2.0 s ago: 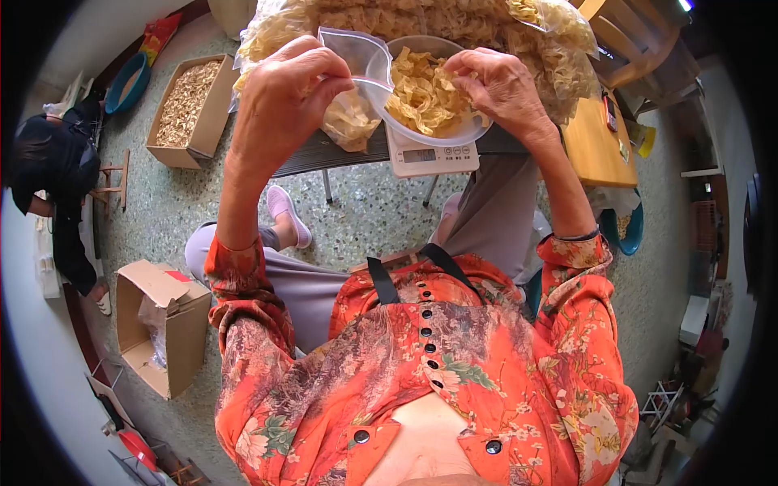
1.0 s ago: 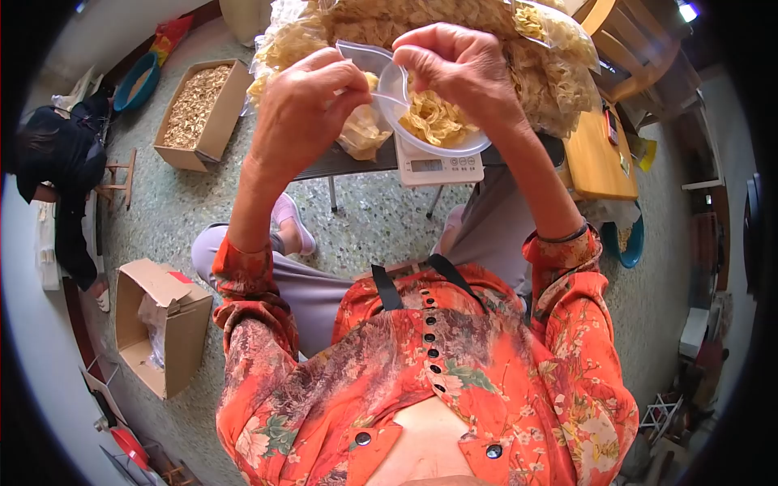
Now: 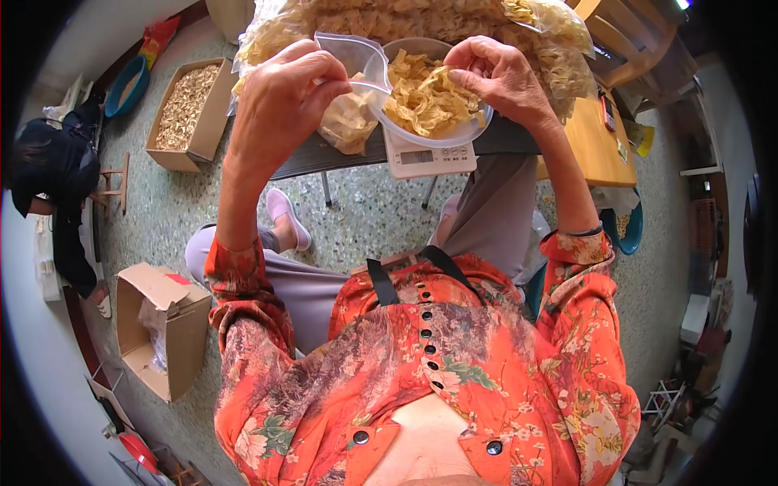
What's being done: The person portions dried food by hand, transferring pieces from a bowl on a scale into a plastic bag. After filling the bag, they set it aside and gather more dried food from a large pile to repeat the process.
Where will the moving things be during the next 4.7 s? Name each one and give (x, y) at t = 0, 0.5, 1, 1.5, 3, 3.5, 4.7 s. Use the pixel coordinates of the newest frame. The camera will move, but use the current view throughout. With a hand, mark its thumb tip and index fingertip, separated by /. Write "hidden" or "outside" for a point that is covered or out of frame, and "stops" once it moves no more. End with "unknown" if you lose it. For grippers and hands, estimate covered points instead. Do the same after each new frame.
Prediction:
clear plastic zip bag: (353, 97) (349, 97) (349, 99) (348, 98) (343, 104) (344, 105) (337, 103)
yellow dried food piece: (446, 80) (355, 53) hidden hidden hidden hidden hidden
left hand: (341, 86)/(335, 78) (344, 85)/(340, 78) (338, 85)/(334, 78) (343, 83)/(337, 76) (333, 80)/(325, 73) (333, 82)/(325, 75) (322, 78)/(316, 70)
right hand: (451, 76)/(450, 65) (377, 50)/(380, 42) (458, 113)/(455, 98) (457, 89)/(458, 83) (389, 48)/(385, 45) (415, 110)/(419, 101) (419, 79)/(421, 74)

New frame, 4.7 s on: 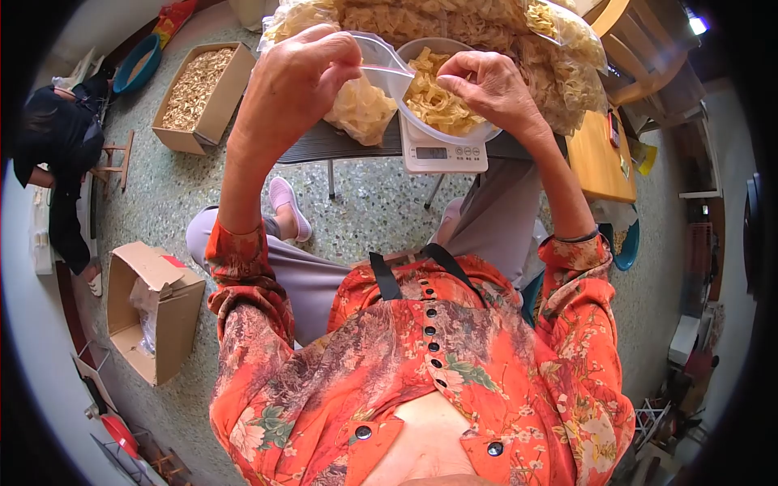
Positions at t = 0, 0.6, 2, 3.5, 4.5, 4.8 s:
twisted yellow dried food strip: hidden hidden hidden hidden (472, 54) (375, 11)
right hand: (443, 80)/(445, 75) (470, 63)/(469, 68) (434, 85)/(423, 79) (445, 97)/(452, 91) (487, 59)/(482, 62) (387, 43)/(400, 39)

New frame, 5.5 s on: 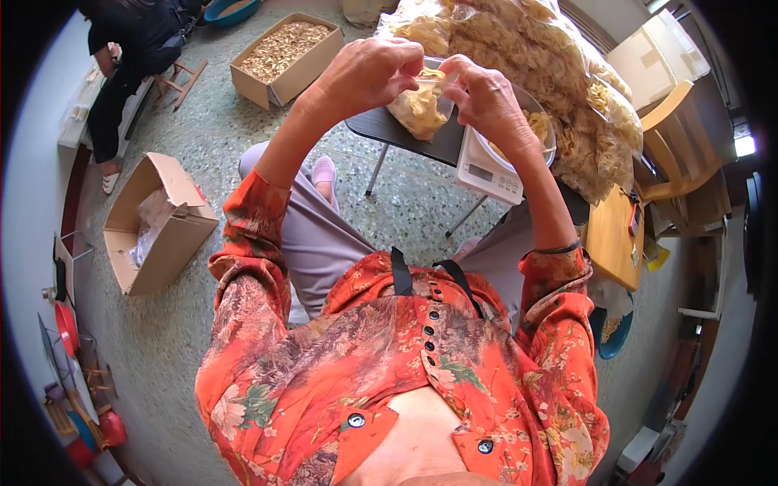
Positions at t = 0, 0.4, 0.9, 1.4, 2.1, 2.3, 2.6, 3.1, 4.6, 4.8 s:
clear plastic zip bag: (423, 101) (418, 99) (397, 98) (396, 96) (394, 95) (395, 99) (395, 96) (394, 98) (430, 109) (432, 110)
left hand: (415, 85)/(411, 68) (403, 74)/(399, 62) (383, 108)/(400, 81) (368, 104)/(379, 82) (379, 114)/(392, 82) (378, 115)/(387, 92) (374, 109)/(380, 93) (383, 122)/(400, 87) (427, 88)/(436, 81) (431, 89)/(433, 79)
right hand: (447, 93)/(449, 73) (450, 83)/(450, 77) (419, 90)/(421, 84) (416, 95)/(417, 83) (415, 87)/(416, 80) (419, 93)/(413, 80) (410, 108)/(401, 89) (409, 118)/(411, 102) (448, 98)/(451, 92) (444, 90)/(450, 89)

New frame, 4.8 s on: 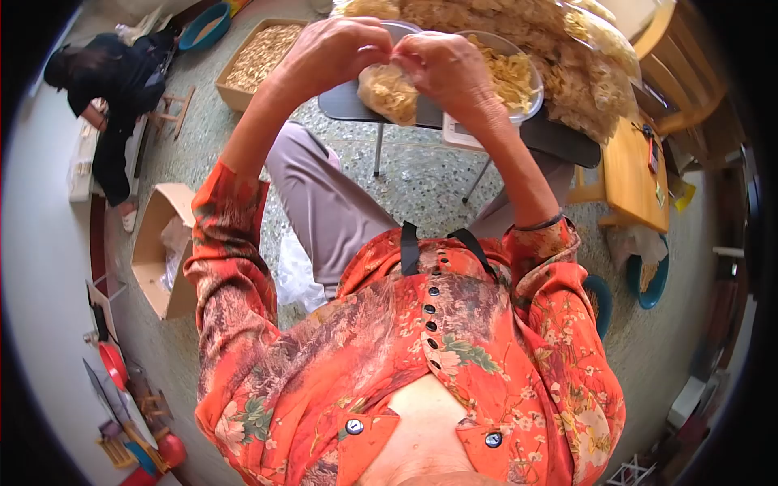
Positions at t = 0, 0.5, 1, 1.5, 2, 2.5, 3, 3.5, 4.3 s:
clear plastic zip bag: (388, 80) (406, 69) (408, 67) (412, 70) (416, 66) (414, 67) (412, 67) (415, 67) (406, 71)
left hand: (380, 60)/(380, 50) (396, 53)/(397, 46) (395, 53)/(400, 47) (404, 58)/(409, 51) (405, 55)/(409, 46) (410, 54)/(408, 47) (404, 54)/(404, 49) stops
right hand: (395, 58)/(402, 55) (404, 70)/(414, 54) (524, 112)/(533, 99) (526, 110)/(531, 102) (527, 74)/(529, 70) (524, 66)/(528, 60) (506, 102)/(501, 89) (529, 60)/(527, 55) (414, 54)/(432, 58)

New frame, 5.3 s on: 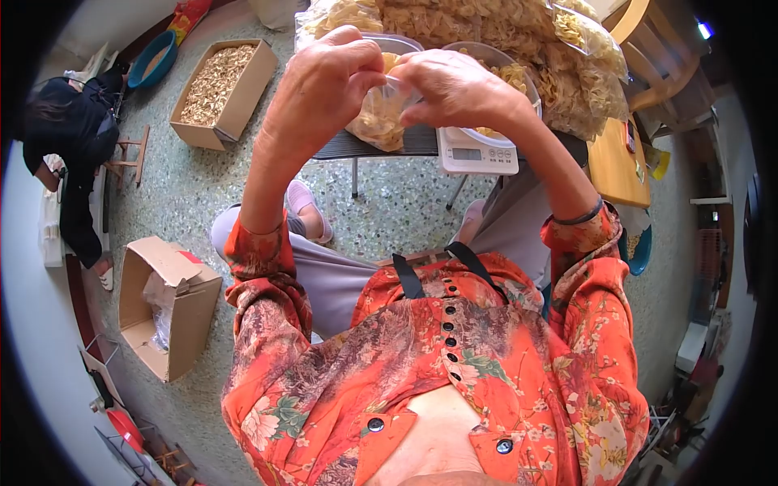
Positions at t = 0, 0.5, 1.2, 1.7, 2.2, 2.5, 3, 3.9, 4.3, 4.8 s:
clear plastic zip bag: (381, 103) (389, 96) (394, 93) (396, 95) (396, 96) (399, 95) (402, 96) (400, 95) stops
long thin dried food strip: hidden hidden hidden hidden hidden hidden (503, 34) (420, 12) hidden hidden
right hand: (405, 111)/(394, 80) (481, 65)/(480, 63) (507, 46)/(504, 40) (422, 47)/(423, 38) (501, 102)/(503, 95) (501, 100)/(502, 94) (493, 43)/(492, 41) outside (434, 67)/(411, 64) (472, 107)/(463, 95)

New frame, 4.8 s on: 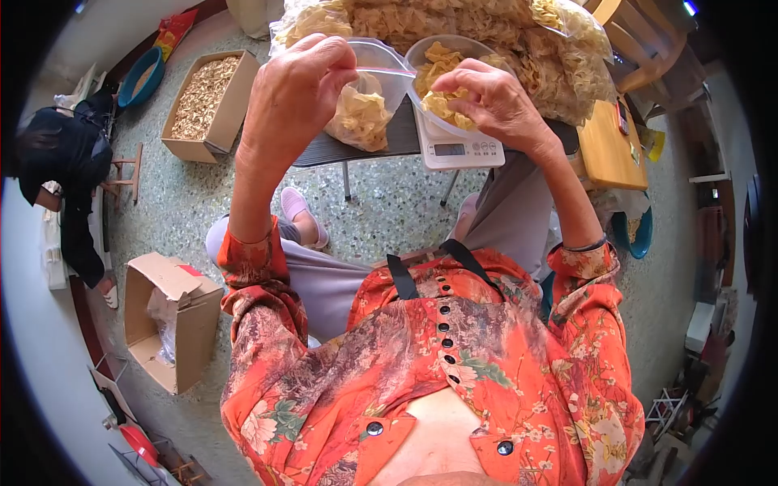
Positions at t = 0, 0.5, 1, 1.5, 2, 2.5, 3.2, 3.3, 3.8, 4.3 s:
clear plastic zip bag: (367, 97) (369, 98) (367, 94) (363, 109) (338, 125) (335, 131) (343, 117) (348, 113) stops
crinkled yellow dried food piece: hidden (440, 99) (411, 14) (370, 75) hidden hidden hidden hidden hidden hidden
ruffled yellow dried food piece: hidden hidden hidden hidden hidden hidden hidden hidden (463, 68) (466, 53)
left hand: (348, 70)/(346, 60) (355, 78)/(358, 69) (359, 77)/(359, 69) (351, 87)/(349, 81) (310, 99)/(308, 94) (320, 113)/(312, 110) (330, 100)/(325, 93) (332, 97)/(326, 90) (330, 103)/(327, 95) (332, 103)/(335, 93)
right hand: (451, 101)/(441, 89) (451, 94)/(453, 85) (429, 8)/(438, 10) (383, 75)/(374, 63) (373, 135)/(354, 111) (344, 140)/(316, 110) (486, 74)/(483, 67) (475, 79)/(475, 75) (472, 69)/(472, 64) (481, 59)/(477, 57)

